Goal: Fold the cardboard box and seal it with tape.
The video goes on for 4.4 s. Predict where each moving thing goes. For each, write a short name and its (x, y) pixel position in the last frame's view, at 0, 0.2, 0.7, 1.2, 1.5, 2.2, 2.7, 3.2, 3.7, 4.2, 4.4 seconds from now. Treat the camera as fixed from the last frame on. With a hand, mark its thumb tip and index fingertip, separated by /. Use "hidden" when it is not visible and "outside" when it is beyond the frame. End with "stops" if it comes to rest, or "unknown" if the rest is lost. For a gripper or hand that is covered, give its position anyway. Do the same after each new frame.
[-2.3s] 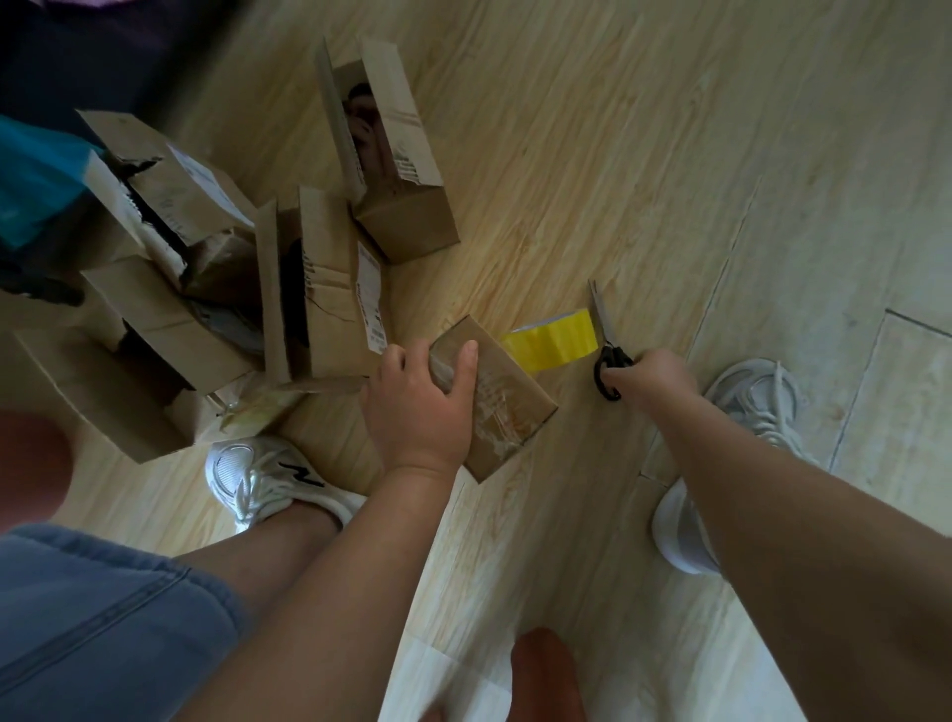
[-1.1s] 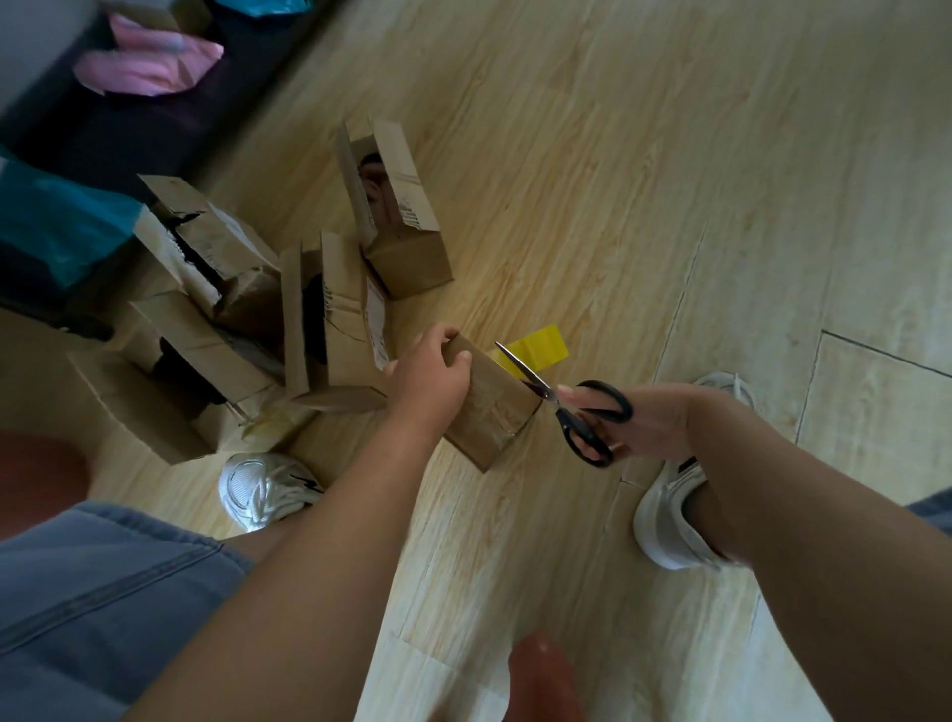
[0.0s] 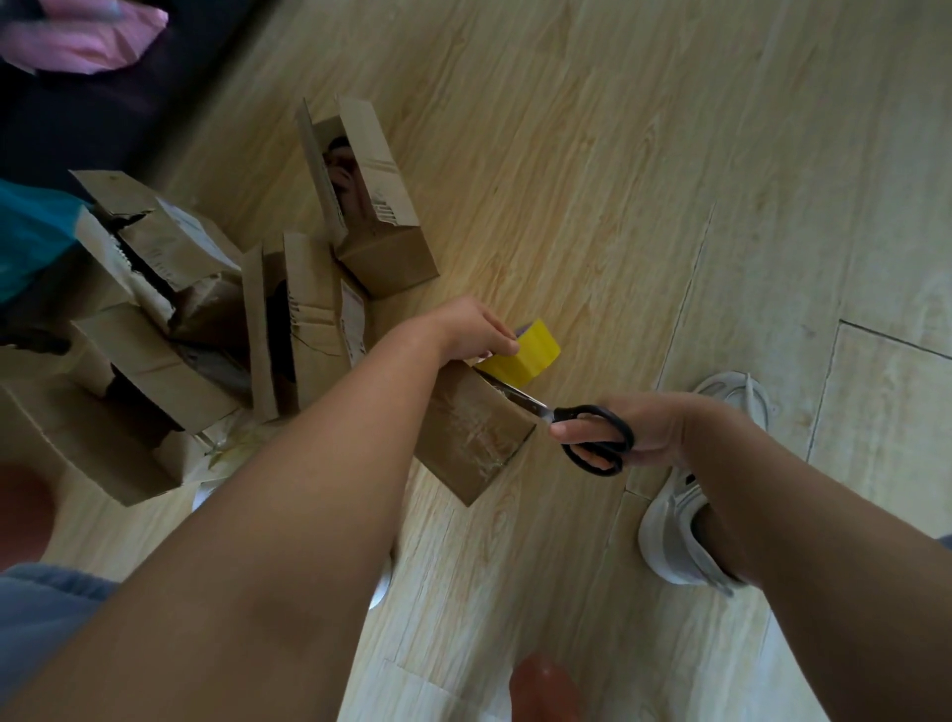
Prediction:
black-handled scissors: (549, 415) (551, 416) (547, 418) (580, 409) (592, 400) (578, 368) (574, 342) stops
yellow roll of packing tape: (524, 353) (520, 349) (518, 332) (516, 314) (520, 320) (521, 327) (528, 324) (583, 348) (597, 361) stops
small cardboard box with yellow-marked label: (470, 429) (470, 429) (470, 429) (470, 429) (470, 429) (470, 429) (470, 429) (470, 429) (467, 444) (457, 449) (454, 448)
left hand: (518, 346)/(514, 341) (517, 342)/(510, 339) (514, 325)/(510, 324) (509, 314)/(506, 312) (512, 322)/(510, 315) (514, 330)/(512, 319) (518, 331)/(518, 319) (472, 316)/(484, 310) (444, 358)/(445, 334) (436, 376)/(428, 353) (437, 373)/(424, 354)
right hand: (542, 436)/(590, 459) (546, 437)/(595, 457) (534, 428)/(584, 465) (554, 425)/(605, 448) (578, 420)/(618, 427) (574, 392)/(594, 409) (574, 327)/(567, 349) (576, 363)/(580, 351) (594, 362)/(577, 350) (476, 416)/(475, 392) (479, 410)/(526, 446)

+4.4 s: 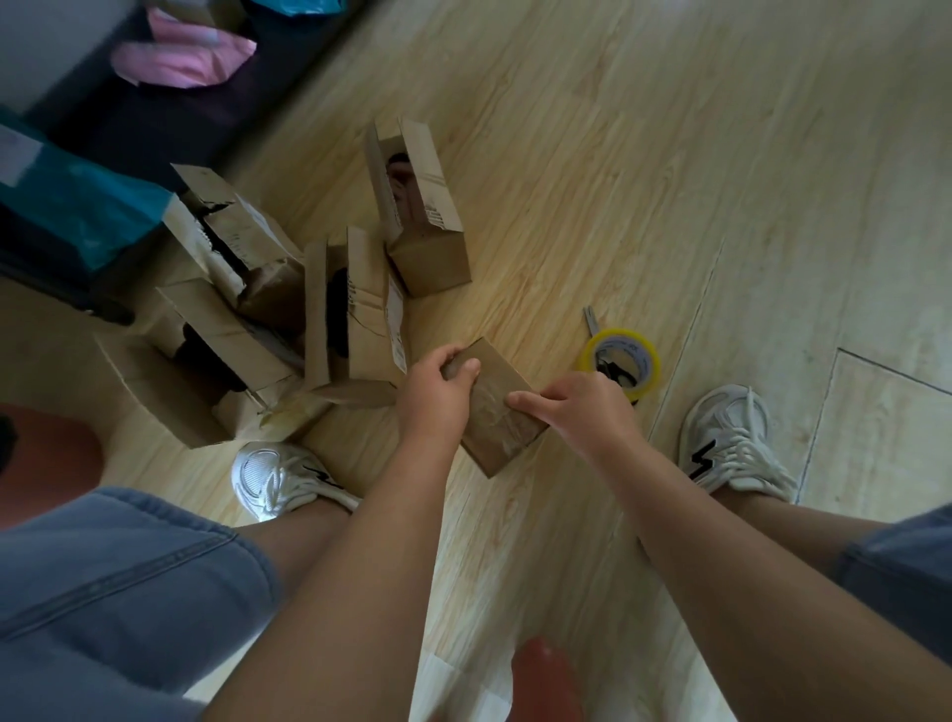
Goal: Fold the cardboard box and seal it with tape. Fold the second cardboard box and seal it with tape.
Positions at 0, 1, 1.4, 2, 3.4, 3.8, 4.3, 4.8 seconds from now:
small cardboard box with yellow-marked label: (492, 406) (501, 315) (535, 264) (609, 188) (604, 199) stops
cardboard box with red-marked label: (354, 319) (354, 319) (354, 319) (354, 319) (360, 321) (377, 341) (444, 391) (467, 385)
left hand: (474, 354)/(461, 340) (471, 362)/(446, 327) (516, 298)/(481, 295) (573, 196)/(566, 208) (310, 341)/(310, 329) (349, 347)/(326, 348) (392, 432)/(392, 412) (438, 375)/(464, 387)
right hand: (508, 390)/(547, 427) (540, 354)/(554, 321) (566, 309)/(579, 281) (630, 207)/(643, 206) (367, 325)/(386, 319) (416, 348)/(402, 337) (508, 407)/(489, 384) (479, 423)/(503, 372)

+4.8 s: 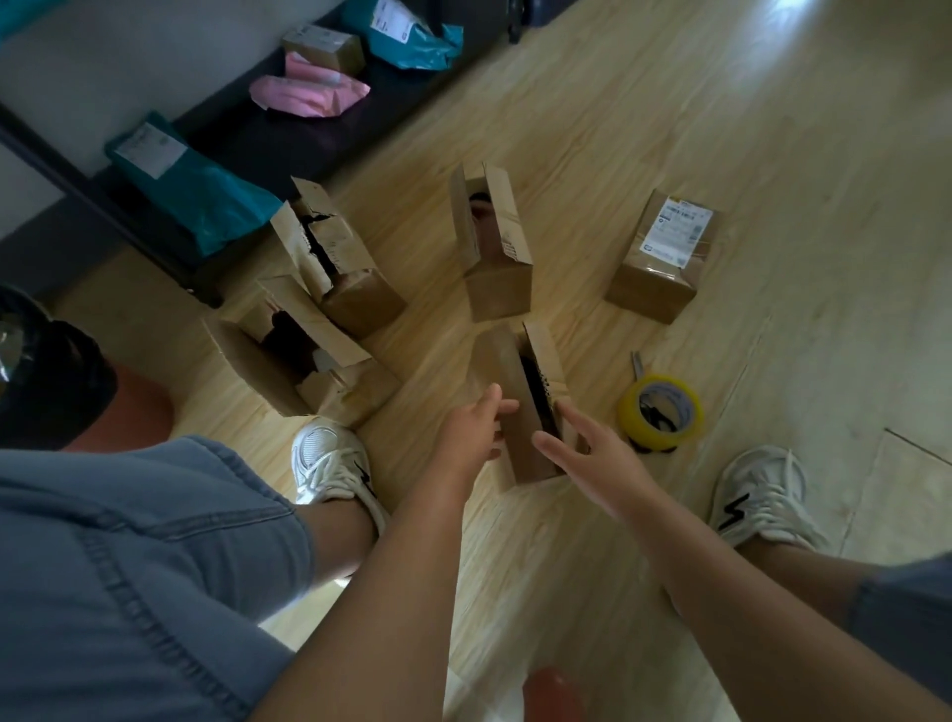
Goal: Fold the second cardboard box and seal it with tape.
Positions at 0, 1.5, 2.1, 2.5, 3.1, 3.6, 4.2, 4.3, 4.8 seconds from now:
cardboard box with red-marked label: (521, 402) (582, 382) (533, 382) (531, 401) (487, 422) (500, 382) (500, 385) (507, 386) (521, 394)
left hand: (501, 386)/(521, 401) (526, 405)/(506, 348) (502, 381)/(469, 372) (515, 407)/(510, 399) (516, 403)/(450, 416) (483, 360)/(475, 365) (490, 353)/(465, 366) (507, 356)/(450, 354) (501, 393)/(493, 362)
right hand: (533, 435)/(556, 395) (631, 468)/(612, 389) (557, 442)/(598, 366) (533, 473)/(584, 390) (500, 493)/(496, 469) (603, 389)/(582, 404) (579, 402)/(571, 402) (575, 400)/(582, 380) (547, 422)/(551, 383)

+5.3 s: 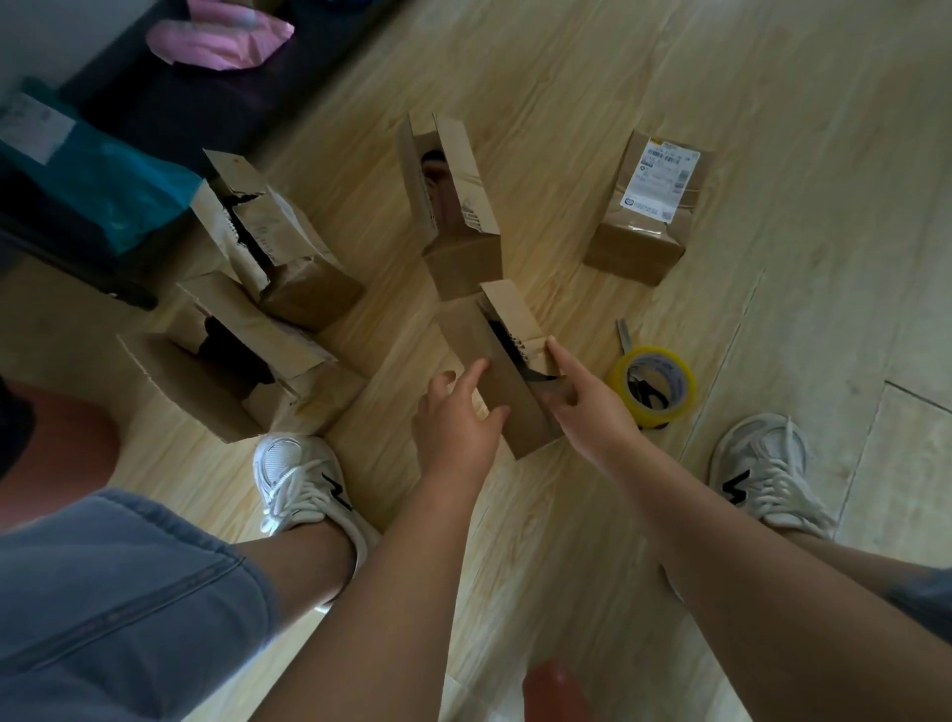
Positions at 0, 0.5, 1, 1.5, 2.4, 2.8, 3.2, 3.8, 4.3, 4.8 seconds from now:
yellow roll of packing tape: (652, 386) (656, 386) (657, 385) (657, 382) (625, 396) (603, 392) (593, 398) (598, 418) (593, 420) (629, 479)
cardboard box with red-marked label: (507, 368) (534, 380) stops
left hand: (506, 404)/(484, 357) (496, 383)/(500, 346) (512, 375)/(525, 346) (521, 361)/(546, 338) (586, 363)/(584, 347) (552, 352)/(554, 352) (539, 308)/(526, 323) (564, 342)/(562, 339) (522, 343)/(527, 343) (568, 351)/(574, 352)
right hand: (547, 390)/(550, 332) (674, 398)/(664, 374) (683, 414)/(665, 412) (668, 398)/(654, 391) (644, 347)/(608, 333) (610, 398)/(579, 358) (604, 410)/(570, 370) (601, 418)/(563, 377) (608, 440)/(574, 404) (606, 437)/(576, 398)

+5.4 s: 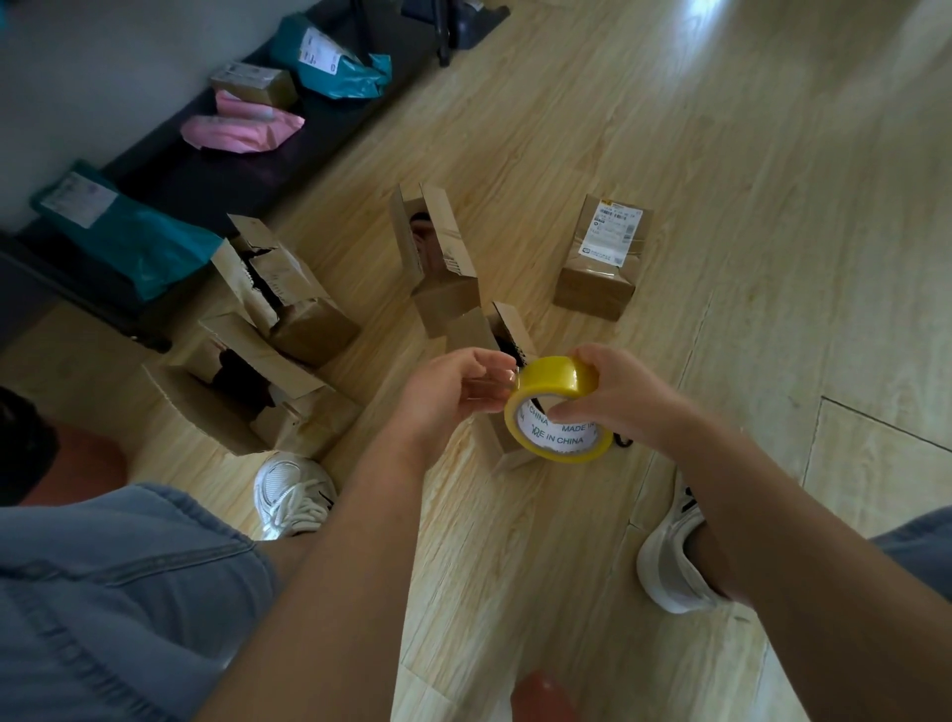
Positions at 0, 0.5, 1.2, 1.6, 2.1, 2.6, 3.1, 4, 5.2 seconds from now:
yellow roll of packing tape: (559, 409) (533, 408) (549, 420) (560, 387) (527, 398) (518, 383) (527, 399) (516, 403) (517, 409)
cardboard box with red-marked label: (494, 380) (494, 380) (494, 380) (494, 380) (489, 349) (481, 335) (496, 386) (499, 405) (499, 417)
left hand: (480, 372)/(513, 371) (479, 364)/(471, 342) (448, 320)/(434, 309) (471, 300)/(459, 286) (476, 300)/(470, 286) (472, 302)/(472, 288) (452, 329)/(466, 321) (451, 351)/(454, 341) (471, 367)/(473, 379)
right hand: (546, 420)/(551, 380) (512, 400)/(520, 401) (508, 366)/(548, 399) (542, 322)/(560, 359) (516, 335)/(529, 377) (520, 352)/(515, 369) (517, 348)/(527, 398) (497, 353)/(513, 399) (493, 367)/(529, 408)

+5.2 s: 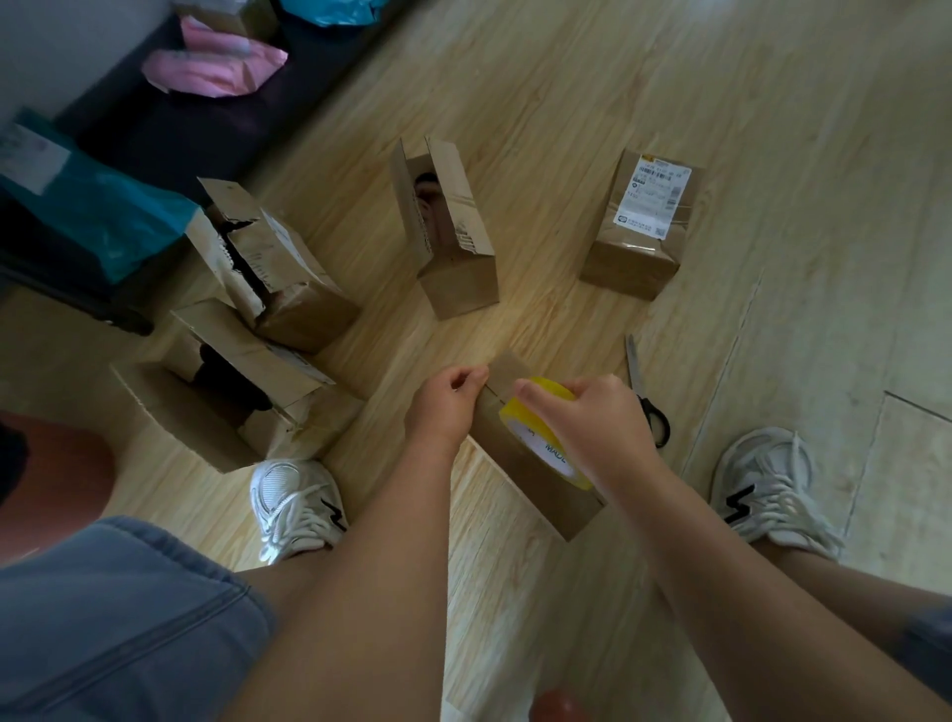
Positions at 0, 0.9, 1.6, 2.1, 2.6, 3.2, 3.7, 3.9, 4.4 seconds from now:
yellow roll of packing tape: (547, 432) (580, 429) (568, 414) (589, 428) (621, 465) (611, 461) stops
cardboard box with red-marked label: (527, 447) (525, 412) (505, 392) (510, 391) (523, 393) stops
left hand: (488, 364)/(490, 375) (466, 335)/(470, 368) (452, 363)/(473, 319) (504, 400)/(473, 331) (524, 431)/(480, 329) (529, 429)/(481, 329) (533, 425)/(525, 371) (534, 419)/(529, 369) (492, 382)/(472, 332)
right hand: (517, 379)/(562, 431) (539, 385)/(591, 414) (529, 373)/(575, 414) (555, 384)/(606, 421) (598, 420)/(636, 467) (601, 430)/(628, 466) (599, 426)/(626, 462) (600, 424)/(625, 458) (601, 425)/(620, 465)

